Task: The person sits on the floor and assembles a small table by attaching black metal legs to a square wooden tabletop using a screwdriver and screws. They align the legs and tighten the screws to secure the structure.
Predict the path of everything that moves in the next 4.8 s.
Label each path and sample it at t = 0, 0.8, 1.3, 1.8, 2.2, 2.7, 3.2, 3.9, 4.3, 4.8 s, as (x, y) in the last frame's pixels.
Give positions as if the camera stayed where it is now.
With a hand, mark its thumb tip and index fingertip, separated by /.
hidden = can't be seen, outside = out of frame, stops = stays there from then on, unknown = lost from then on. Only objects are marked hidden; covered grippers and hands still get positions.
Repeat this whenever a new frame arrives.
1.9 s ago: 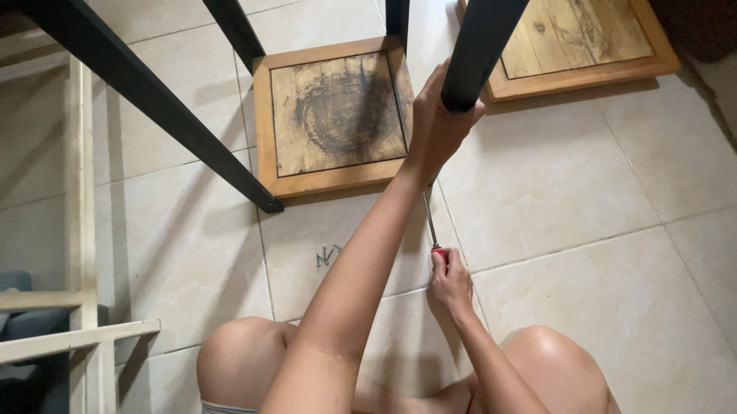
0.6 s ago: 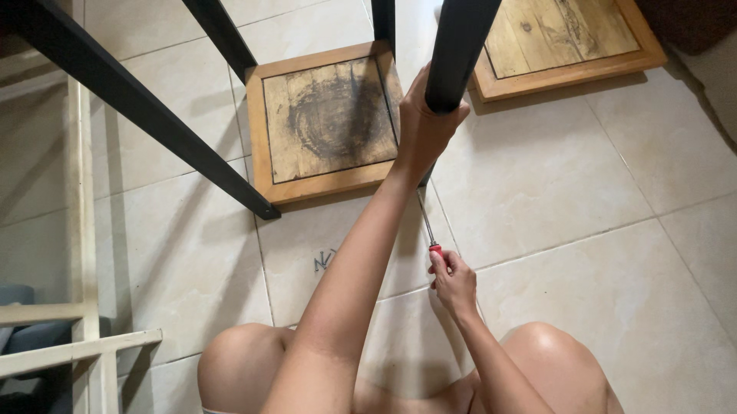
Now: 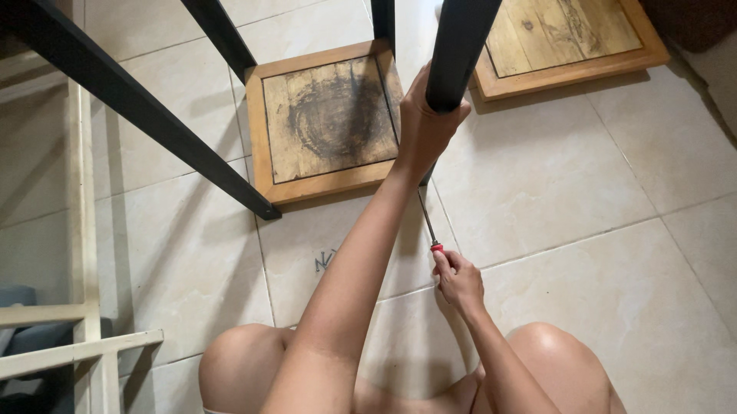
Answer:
black metal table leg: (456, 63) (456, 62) (456, 63) (459, 61) (487, 63) (454, 65) (403, 64) (346, 70) (355, 61) (399, 77)
left hand: (464, 102)/(454, 52) (464, 101)/(452, 52) (465, 100)/(451, 48) (465, 95)/(450, 44) (484, 96)/(469, 46) (465, 111)/(447, 63) (419, 178)/(426, 152) (418, 178)/(423, 155) (417, 176)/(429, 140) (416, 179)/(425, 140)
right hand: (440, 252)/(439, 262) (449, 245)/(433, 253) (441, 249)/(434, 257) (440, 248)/(443, 250) (441, 248)/(443, 250) (441, 247)/(448, 245) (439, 242)/(445, 243) (440, 254)/(454, 249) (442, 251)/(453, 241) (433, 249)/(433, 258)

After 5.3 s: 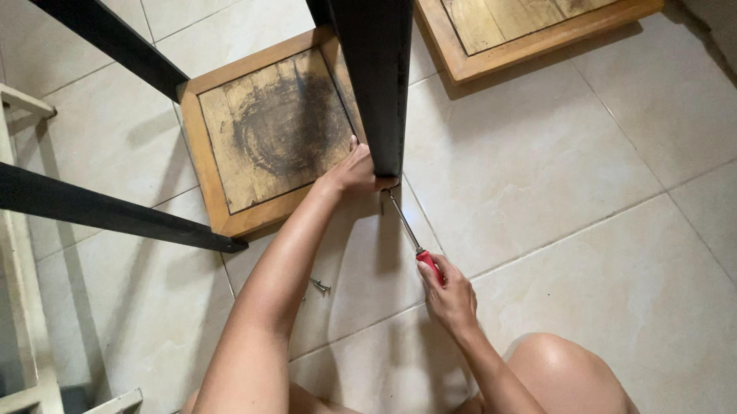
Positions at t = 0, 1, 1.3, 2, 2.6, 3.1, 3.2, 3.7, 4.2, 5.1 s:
right hand: (421, 262)/(427, 256) (428, 259)/(413, 272) (420, 263)/(431, 263) (406, 273)/(418, 273) (426, 259)/(416, 270) (420, 258)/(409, 269) (422, 256)/(409, 269) (419, 260)/(415, 268) (410, 259)/(419, 266) (413, 253)/(423, 255)

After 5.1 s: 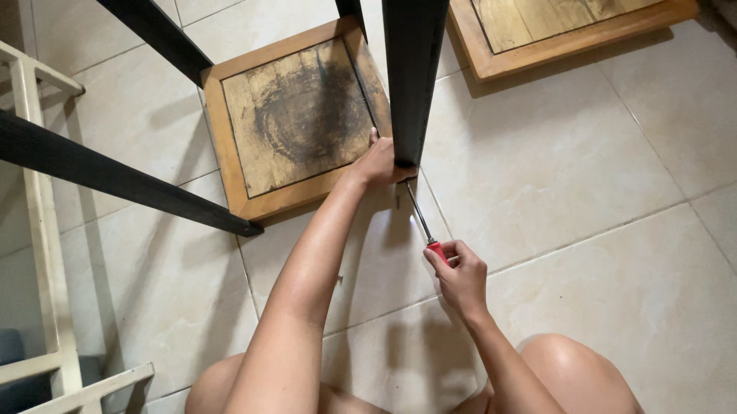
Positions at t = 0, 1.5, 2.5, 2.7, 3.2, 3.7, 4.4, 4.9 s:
black metal table leg: (412, 78) (417, 74) (413, 68) (419, 66) (424, 63) (430, 56) (414, 49) (433, 49)
left hand: (412, 171)/(408, 158) (413, 169)/(410, 155) (417, 168)/(412, 154) (423, 172)/(416, 140) (398, 183)/(414, 129) (373, 151)/(392, 110) (435, 113)/(422, 86) (442, 119)/(431, 53)
right hand: (428, 249)/(437, 252) (437, 251)/(429, 259) (438, 257)/(442, 247) (439, 256)/(444, 249) (440, 259)/(451, 245) (446, 260)/(456, 237) (447, 260)/(455, 244) (423, 266)/(437, 264)

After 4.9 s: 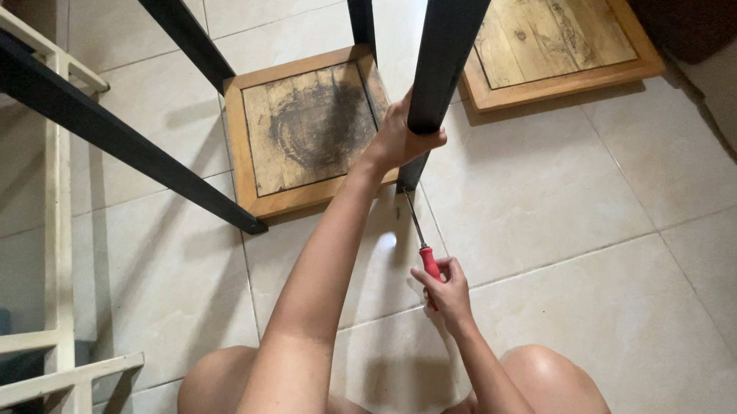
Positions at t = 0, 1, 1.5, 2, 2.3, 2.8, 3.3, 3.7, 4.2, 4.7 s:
black metal table leg: (438, 76) (431, 74) (426, 74) (416, 71) (423, 70) (426, 73) stops
left hand: (444, 133)/(437, 77) (442, 131)/(426, 67) (437, 125)/(422, 67) (432, 123)/(415, 65) (435, 128)/(418, 68) (438, 127)/(422, 66) stops
right hand: (418, 269)/(431, 270) (428, 256)/(435, 254) (425, 255)/(421, 262) (426, 251)/(430, 251) (431, 246)/(412, 256) (421, 251)/(423, 253) (422, 248)/(424, 251) (425, 248)/(434, 251) (423, 240)/(413, 255) (422, 241)/(417, 255)

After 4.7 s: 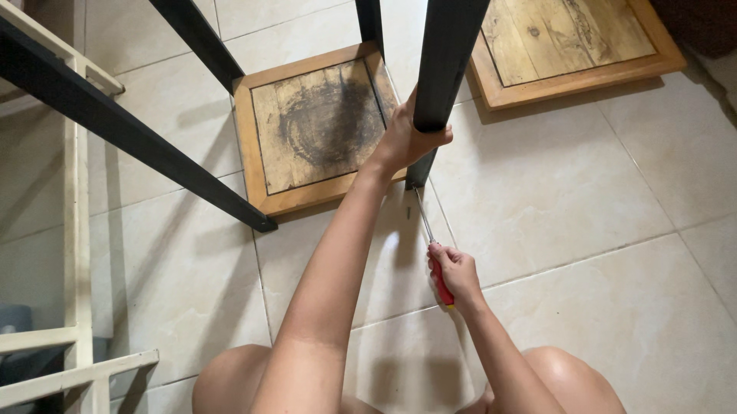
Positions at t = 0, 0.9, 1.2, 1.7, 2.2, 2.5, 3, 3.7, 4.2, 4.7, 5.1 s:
right hand: (432, 243)/(427, 257) (434, 249)/(432, 257) (438, 242)/(421, 255) (434, 252)/(442, 251) (439, 242)/(424, 255) (422, 252)/(437, 245) (431, 244)/(425, 258) (430, 251)/(442, 254) (436, 245)/(435, 253) (445, 239)/(432, 258) (430, 248)/(439, 248)

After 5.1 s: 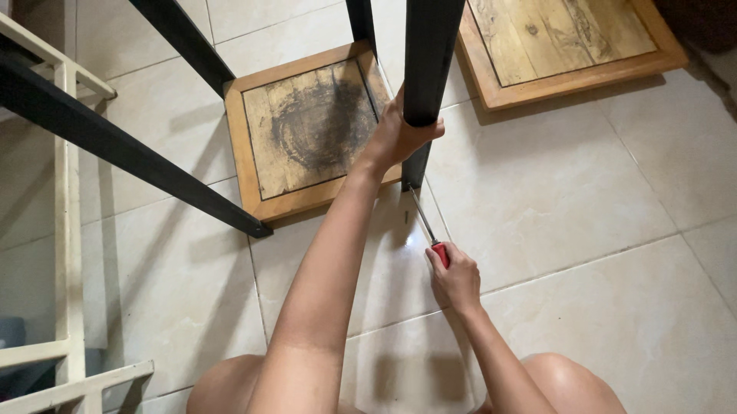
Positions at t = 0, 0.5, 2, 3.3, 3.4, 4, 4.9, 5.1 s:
right hand: (428, 249)/(437, 248) (423, 246)/(430, 251) (427, 241)/(420, 257) (428, 238)/(417, 259) (427, 239)/(420, 260) (422, 242)/(432, 255) stops

